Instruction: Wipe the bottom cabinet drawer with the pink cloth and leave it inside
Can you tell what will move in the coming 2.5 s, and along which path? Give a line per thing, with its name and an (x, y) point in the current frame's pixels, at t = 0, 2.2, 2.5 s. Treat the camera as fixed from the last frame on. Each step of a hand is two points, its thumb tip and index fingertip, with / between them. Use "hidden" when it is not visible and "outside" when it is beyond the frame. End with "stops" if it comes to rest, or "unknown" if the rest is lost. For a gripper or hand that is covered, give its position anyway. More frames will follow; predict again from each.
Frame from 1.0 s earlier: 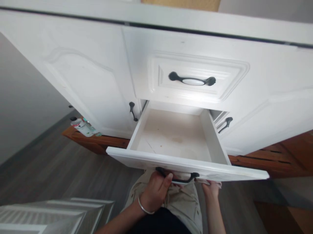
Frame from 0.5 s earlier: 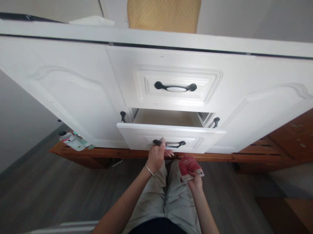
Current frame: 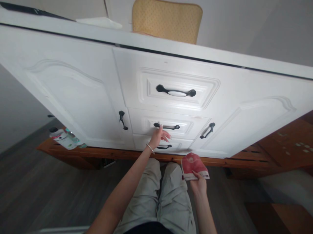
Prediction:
pink cloth: hidden (172, 194) (171, 187)
left hand: (162, 126)/(169, 138) (157, 161)/(158, 158) (162, 151)/(162, 146)

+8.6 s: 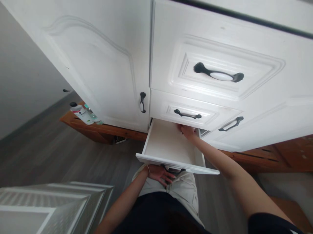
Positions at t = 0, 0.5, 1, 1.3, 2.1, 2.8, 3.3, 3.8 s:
white drawer with black handle: (175, 165) (173, 166) (175, 165) (176, 146) (177, 132) stops
pink cloth: (182, 129) (189, 160) (236, 167) (217, 170) (169, 124) (192, 139) (195, 135) (184, 164)
left hand: (166, 171)/(175, 175) (166, 176)/(174, 176) (172, 167)/(176, 175) (174, 148)/(175, 155) (164, 166)/(165, 155) (163, 164)/(165, 154) (164, 165)/(166, 154) (184, 124)/(186, 122)
right hand: (179, 132)/(179, 128) (195, 162)/(193, 161) (234, 173)/(239, 167) (216, 173)/(220, 168) (167, 127)/(167, 126) (190, 143)/(189, 141) (195, 137)/(195, 138) (190, 169)/(190, 165)

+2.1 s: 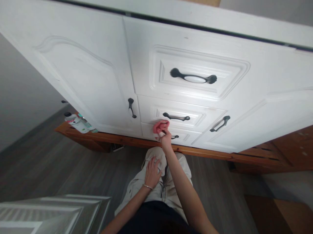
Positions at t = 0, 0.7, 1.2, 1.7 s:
pink cloth: (161, 127) (187, 141) (187, 137) (180, 167)
left hand: (159, 171)/(160, 160) (159, 169)/(161, 158) (160, 170)/(162, 158) (171, 126)/(173, 124)
right hand: (159, 130)/(160, 129) (185, 145)/(183, 144) (188, 139)/(188, 140) (186, 172)/(186, 169)

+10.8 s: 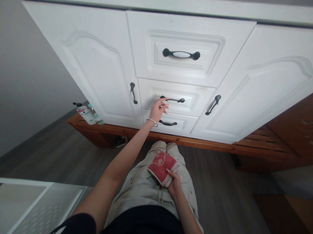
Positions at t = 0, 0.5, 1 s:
pink cloth: (163, 168) (160, 165) (160, 162)
left hand: (168, 105)/(167, 100) (168, 123)/(168, 122) (168, 126)/(168, 126)
right hand: (167, 170)/(168, 163) (164, 166)/(165, 160) (162, 163)/(164, 158)

